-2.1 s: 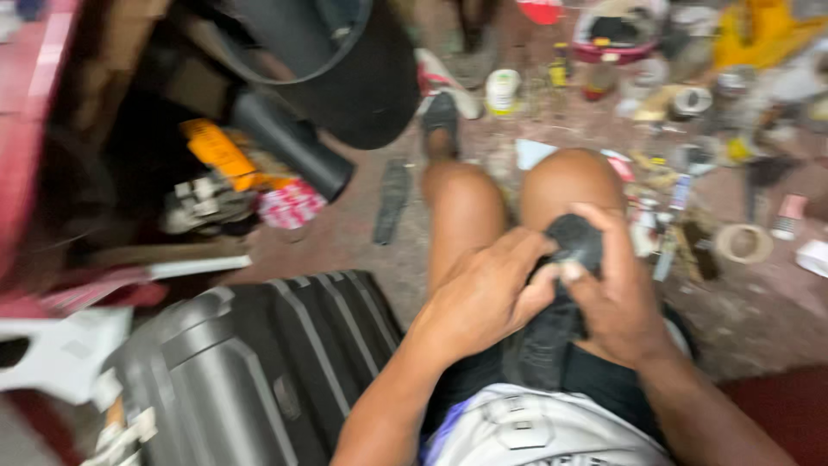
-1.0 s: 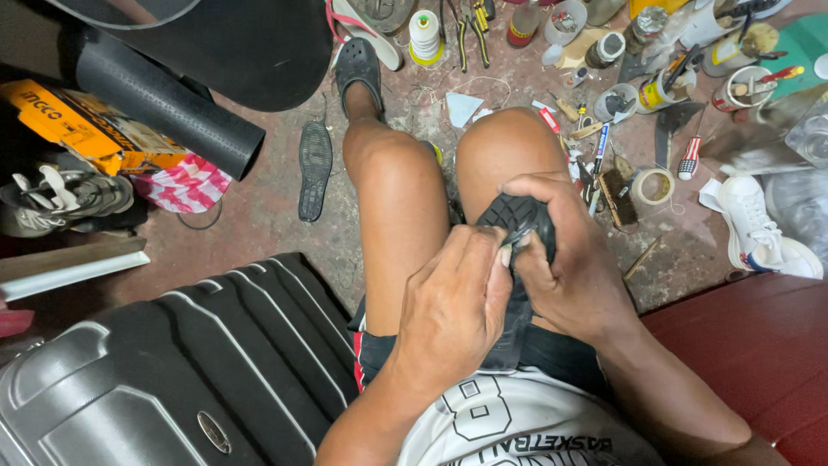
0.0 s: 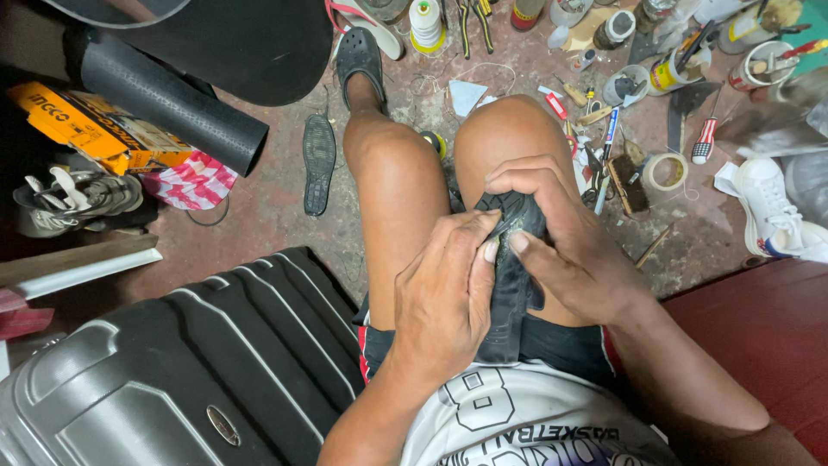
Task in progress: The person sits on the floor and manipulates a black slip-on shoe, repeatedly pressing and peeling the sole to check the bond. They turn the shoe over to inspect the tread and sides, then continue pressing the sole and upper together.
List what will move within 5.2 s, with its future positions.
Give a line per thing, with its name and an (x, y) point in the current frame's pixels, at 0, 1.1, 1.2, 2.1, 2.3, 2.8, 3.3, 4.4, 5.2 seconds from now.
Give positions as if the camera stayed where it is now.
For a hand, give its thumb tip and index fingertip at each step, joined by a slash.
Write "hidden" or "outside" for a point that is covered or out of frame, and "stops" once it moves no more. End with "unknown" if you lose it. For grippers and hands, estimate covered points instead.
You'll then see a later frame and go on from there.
black slip-on shoe: (511, 278) (503, 270) (506, 274) (506, 279) (505, 280) (507, 253) (486, 269) (469, 146) (512, 136)
left hand: (490, 246)/(492, 215) (498, 255)/(482, 222) (497, 260)/(484, 227) (496, 252)/(485, 236) (509, 253)/(487, 228) (530, 289)/(460, 190) (537, 304)/(416, 210) (518, 183)/(443, 136) (493, 141)/(463, 118)
right hand: (509, 237)/(496, 185) (525, 226)/(484, 175) (524, 227)/(483, 183) (515, 250)/(509, 223) (517, 242)/(509, 221) (584, 186)/(535, 126) (536, 241)/(504, 182) (508, 161)/(518, 129) (526, 128)/(545, 94)

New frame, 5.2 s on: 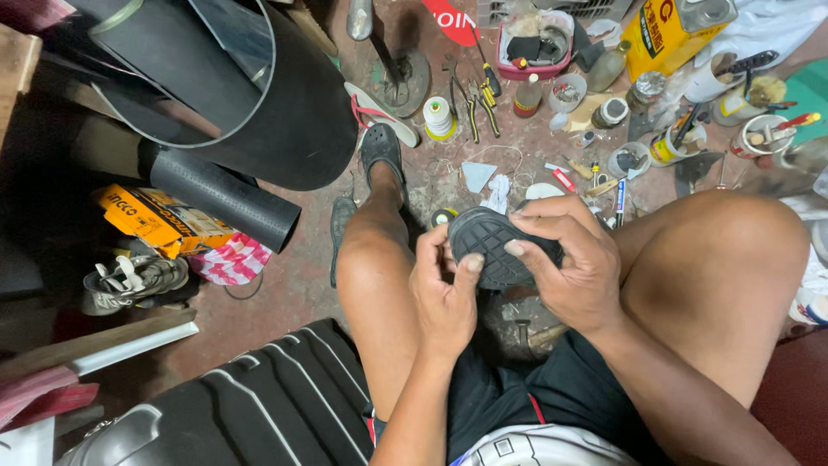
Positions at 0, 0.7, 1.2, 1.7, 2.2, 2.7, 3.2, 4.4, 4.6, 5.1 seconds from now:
black slip-on shoe: (497, 249) (503, 288) (493, 286) (471, 270) (464, 237) (469, 238) (466, 243) (502, 234) (499, 235) (490, 224)
left hand: (481, 252)/(454, 229) (433, 213)/(457, 208) (475, 237)/(460, 210) (437, 215)/(415, 192) (481, 244)/(406, 194) (477, 250)/(416, 189) (462, 234)/(414, 190) (412, 223)/(450, 203) (421, 225)/(436, 201) (422, 219)/(445, 206)
right hand: (507, 243)/(520, 218) (504, 241)/(512, 248) (504, 239)/(507, 247) (499, 270)/(472, 256) (499, 258)/(482, 242) (518, 260)/(480, 225) (498, 283)/(475, 250) (553, 232)/(491, 226) (548, 225)/(496, 226) (529, 231)/(473, 223)

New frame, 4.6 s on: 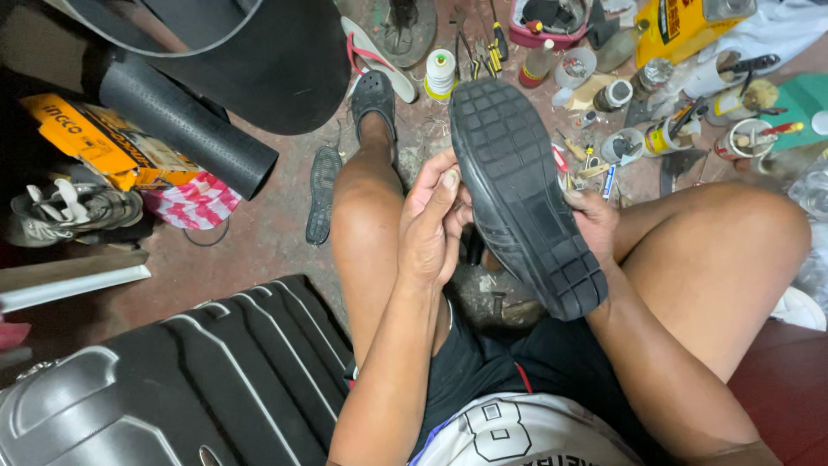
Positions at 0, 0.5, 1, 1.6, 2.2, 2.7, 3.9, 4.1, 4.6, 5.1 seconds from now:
black slip-on shoe: (525, 197) (518, 183) (509, 177) (469, 175) (470, 162) (465, 160) (471, 191) (467, 190) (472, 193) (487, 176)
left hand: (450, 173)/(467, 148) (447, 167)/(469, 158) (495, 206)/(495, 181) (482, 203)/(480, 178) (480, 221)/(498, 209) (486, 227)/(498, 217) (501, 239)/(509, 235) (496, 240)/(505, 234) (474, 244)/(494, 224) (505, 280)/(505, 214)
right hand: (574, 193)/(516, 188) (565, 194)/(495, 180) (546, 173)/(497, 181) (532, 207)/(491, 173) (531, 209)/(504, 163) (524, 227)/(509, 164) (538, 227)/(513, 197) (528, 233)/(502, 191) (519, 243)/(512, 193) (502, 256)/(526, 184)

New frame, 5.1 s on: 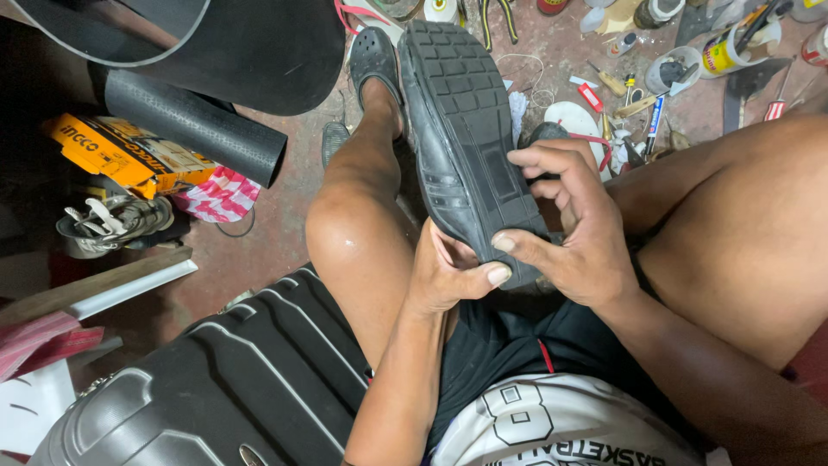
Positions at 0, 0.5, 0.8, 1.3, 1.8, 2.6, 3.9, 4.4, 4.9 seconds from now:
black slip-on shoe: (471, 153) (462, 138) (458, 174) (448, 159) (436, 150) (432, 146) (446, 139) (427, 142) (423, 122)
left hand: (499, 269)/(502, 189) (483, 261)/(480, 178) (475, 232)/(483, 191) (491, 229)/(495, 197) (515, 235)/(501, 182) (472, 208)/(471, 160) (493, 204)/(485, 161) (471, 173)/(472, 149) (525, 227)/(475, 148)
right hand: (495, 242)/(517, 156) (509, 235)/(518, 137) (524, 181)/(493, 157) (510, 213)/(488, 156) (511, 204)/(482, 151) (506, 174)/(475, 130) (503, 183)/(492, 120) (492, 197)/(480, 137) (495, 190)/(483, 116)

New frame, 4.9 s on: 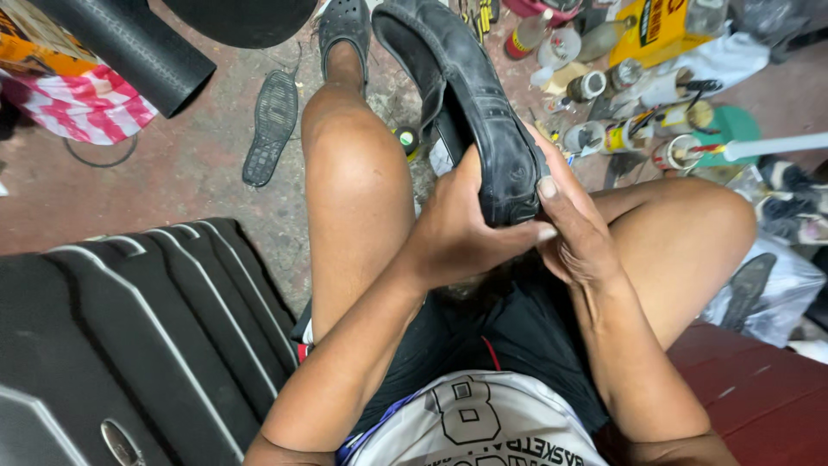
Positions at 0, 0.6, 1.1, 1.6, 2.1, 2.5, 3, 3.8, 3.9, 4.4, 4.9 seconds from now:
black slip-on shoe: (479, 104) (499, 100) (505, 107) (510, 110) (504, 108) (508, 103) (502, 104) (477, 125) (484, 126) (506, 108) (574, 153)
left hand: (545, 229)/(517, 145) (545, 222)/(530, 162) (552, 228)/(533, 167) (537, 231)/(531, 182) (556, 235)/(530, 165) (535, 236)/(526, 186) (489, 197)/(507, 168) (530, 209)/(528, 184) (517, 187)/(513, 153) (422, 179)/(473, 129) (454, 181)/(511, 167)
right hand: (545, 184)/(518, 123) (554, 202)/(535, 125) (554, 203)/(541, 126) (576, 211)/(536, 134) (562, 212)/(531, 129) (567, 206)/(545, 128) (548, 231)/(552, 136) (561, 192)/(506, 148) (543, 197)/(525, 143) (556, 211)/(542, 136) (575, 208)/(576, 170)

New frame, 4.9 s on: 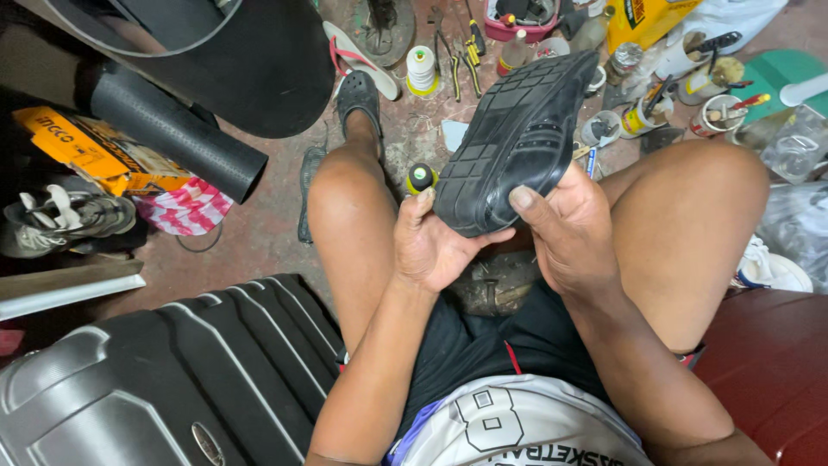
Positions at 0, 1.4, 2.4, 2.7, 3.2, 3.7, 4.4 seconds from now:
black slip-on shoe: (515, 145) (501, 235) (520, 240) (531, 241) (520, 231) (516, 222) (462, 182)
left hand: (424, 196)/(478, 172) (499, 283)/(488, 182) (538, 296)/(499, 181) (546, 293)/(520, 202) (510, 224)/(507, 221) (514, 237)/(516, 225) (481, 241)/(470, 252)
right hand: (517, 192)/(513, 159) (531, 240)/(484, 191) (534, 211)/(487, 182) (541, 208)/(500, 184) (558, 267)/(537, 210) (562, 263)/(573, 192) (518, 237)/(486, 227)

